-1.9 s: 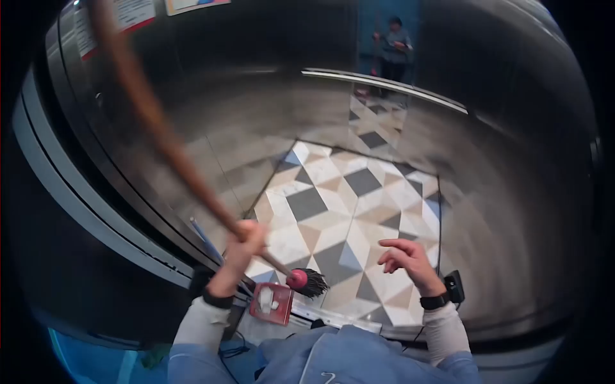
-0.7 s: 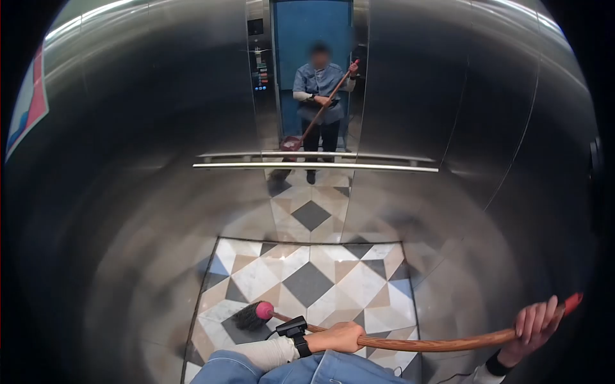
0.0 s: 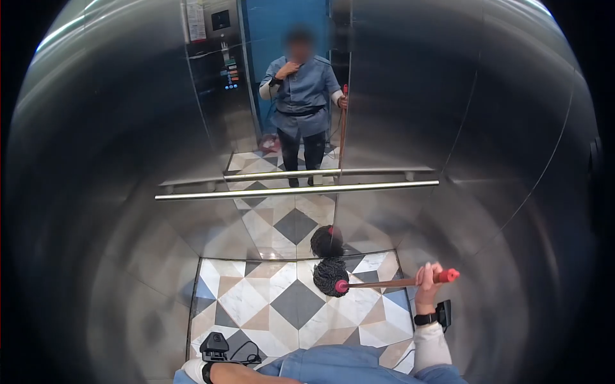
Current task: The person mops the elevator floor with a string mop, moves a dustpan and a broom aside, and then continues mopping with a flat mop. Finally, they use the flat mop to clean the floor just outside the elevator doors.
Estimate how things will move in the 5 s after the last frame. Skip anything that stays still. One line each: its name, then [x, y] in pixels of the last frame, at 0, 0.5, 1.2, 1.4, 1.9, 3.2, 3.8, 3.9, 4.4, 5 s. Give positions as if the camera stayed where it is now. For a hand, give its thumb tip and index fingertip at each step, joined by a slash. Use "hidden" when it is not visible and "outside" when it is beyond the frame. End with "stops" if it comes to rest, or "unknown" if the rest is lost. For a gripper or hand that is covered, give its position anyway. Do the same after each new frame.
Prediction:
string mop with wooden handle: [382, 284] [398, 263] [408, 261] [412, 264] [413, 271] [270, 270] [385, 299] [408, 302] [418, 305] [290, 296]
left hand: outside [340, 383]/[342, 371] [408, 330]/[402, 322] [424, 333]/[414, 321] [383, 299]/[391, 280] [271, 284]/[266, 286] [378, 313]/[380, 310] [405, 316]/[407, 314] [419, 313]/[422, 313] [290, 288]/[290, 288]
right hand: [428, 263]/[428, 273] [441, 241]/[441, 251] [467, 242]/[464, 252] [472, 244]/[469, 255] [469, 264]/[465, 274] [323, 239]/[321, 251] [482, 296]/[471, 304] [502, 305]/[491, 314] [525, 292]/[516, 302] [337, 224]/[312, 233]

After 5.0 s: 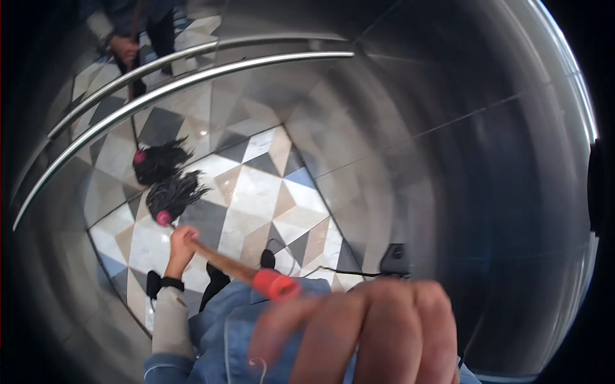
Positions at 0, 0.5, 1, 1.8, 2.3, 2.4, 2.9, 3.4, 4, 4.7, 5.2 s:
string mop with wooden handle: [200, 248] [155, 269] [147, 283] [133, 265] [172, 267] [178, 259] [171, 228] [137, 284] [361, 227] [264, 246] [177, 301]
left hand: [194, 237]/[194, 236] [162, 251]/[159, 248] [151, 267]/[149, 267] [143, 255]/[141, 254] [184, 243]/[182, 241] [192, 238]/[192, 235] [192, 221]/[189, 218] [140, 280]/[136, 268] [352, 225]/[355, 224] [265, 239]/[265, 239] [175, 291]/[172, 292]

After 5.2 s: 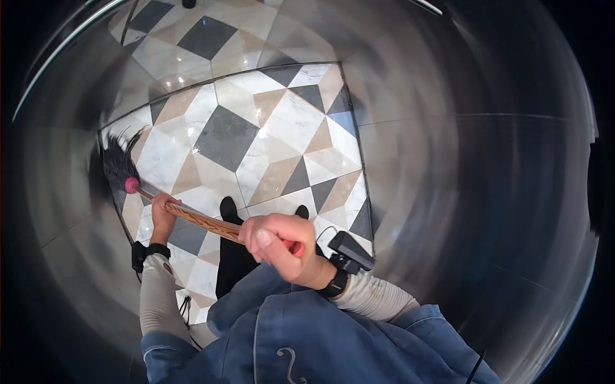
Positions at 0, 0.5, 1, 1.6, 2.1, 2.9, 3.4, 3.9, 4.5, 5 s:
string mop with wooden handle: [177, 210] [395, 212] [425, 233] [239, 216] [134, 303] [169, 292] [305, 195] [166, 243] [205, 324] [343, 284]
left hand: [178, 204]/[173, 204] [372, 206]/[371, 207] [411, 234]/[411, 232] [248, 202]/[249, 199] [158, 266]/[157, 266] [194, 257]/[194, 255] [316, 187]/[321, 184] [188, 223]/[189, 218] [223, 298]/[222, 296] [320, 261]/[324, 258]
right hand: [261, 231]/[265, 253] [498, 262]/[489, 270] [514, 284]/[506, 288] [462, 229]/[447, 251] [88, 338]/[105, 344] [178, 352]/[213, 357] [537, 256]/[515, 284] [214, 184]/[236, 246] [173, 331]/[188, 338] [462, 298]/[452, 306]

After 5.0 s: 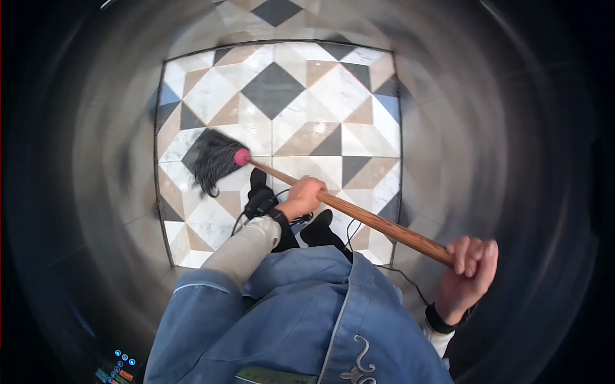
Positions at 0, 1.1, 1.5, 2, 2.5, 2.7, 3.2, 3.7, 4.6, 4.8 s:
string mop with wooden handle: [325, 197] [306, 216] [182, 223] [247, 204] [245, 181] [251, 193] [248, 193] [411, 279] [298, 252] [215, 232]
left hand: [316, 195]/[323, 194] [314, 213]/[317, 210] [198, 217]/[200, 218] [261, 187]/[262, 185] [259, 173]/[263, 172] [270, 186]/[274, 185] [267, 182]/[271, 183] [403, 263]/[404, 260] [309, 239]/[311, 236] [236, 222]/[239, 218]
right hand: [495, 244]/[478, 262] [507, 281]/[486, 301] [214, 214]/[217, 230] [363, 285]/[351, 297] [353, 271]/[342, 283] [368, 312]/[358, 319] [370, 291]/[360, 305] [467, 377]/[450, 383] [474, 340]/[451, 349] [342, 300]/[324, 314]

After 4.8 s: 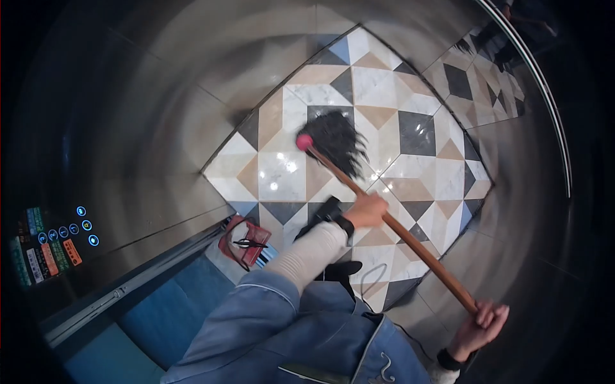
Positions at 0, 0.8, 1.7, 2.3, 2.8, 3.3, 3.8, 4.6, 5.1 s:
string mop with wooden handle: [386, 217] [423, 306] [405, 349] [418, 249] [332, 259] [393, 299] [399, 294] [415, 291] [400, 287]
left hand: [376, 216]/[379, 214] [404, 284]/[399, 281] [393, 340]/[392, 340] [400, 238]/[398, 237] [309, 253]/[304, 250] [382, 281]/[375, 278] [386, 271]/[386, 268] [406, 279]/[403, 275] [397, 274]/[393, 271]
right hand: [507, 309]/[495, 316] outside outside [498, 353]/[486, 357] [472, 295]/[457, 302] outside [415, 383]/[401, 382] outside/[414, 383] [406, 383]/[394, 383]

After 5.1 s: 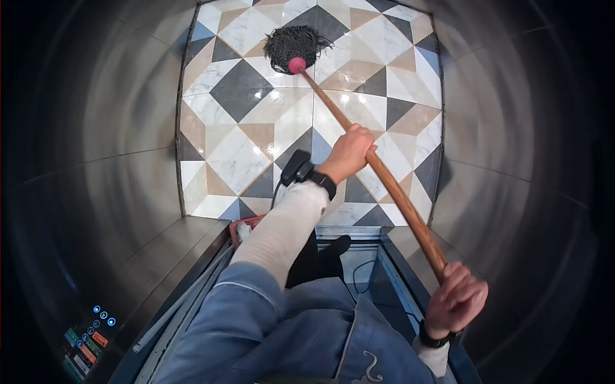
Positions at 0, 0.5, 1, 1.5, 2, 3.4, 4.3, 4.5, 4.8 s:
string mop with wooden handle: [371, 156] [351, 156] [272, 47] [232, 112] [346, 259] [285, 262] [300, 311] [363, 326] [409, 336]
left hand: [375, 149]/[367, 150] [363, 149]/[356, 151] [280, 51]/[284, 51] [249, 117]/[246, 115] [342, 214]/[344, 211] [297, 234]/[300, 232] [323, 260]/[324, 257] [371, 279]/[376, 278] [410, 302]/[415, 302]
right hand: [484, 294]/[464, 302] [487, 335]/[458, 337] [350, 78]/[338, 95] [361, 129]/[348, 165] [412, 383]/[407, 382] [451, 375]/[428, 383] outside outside outside

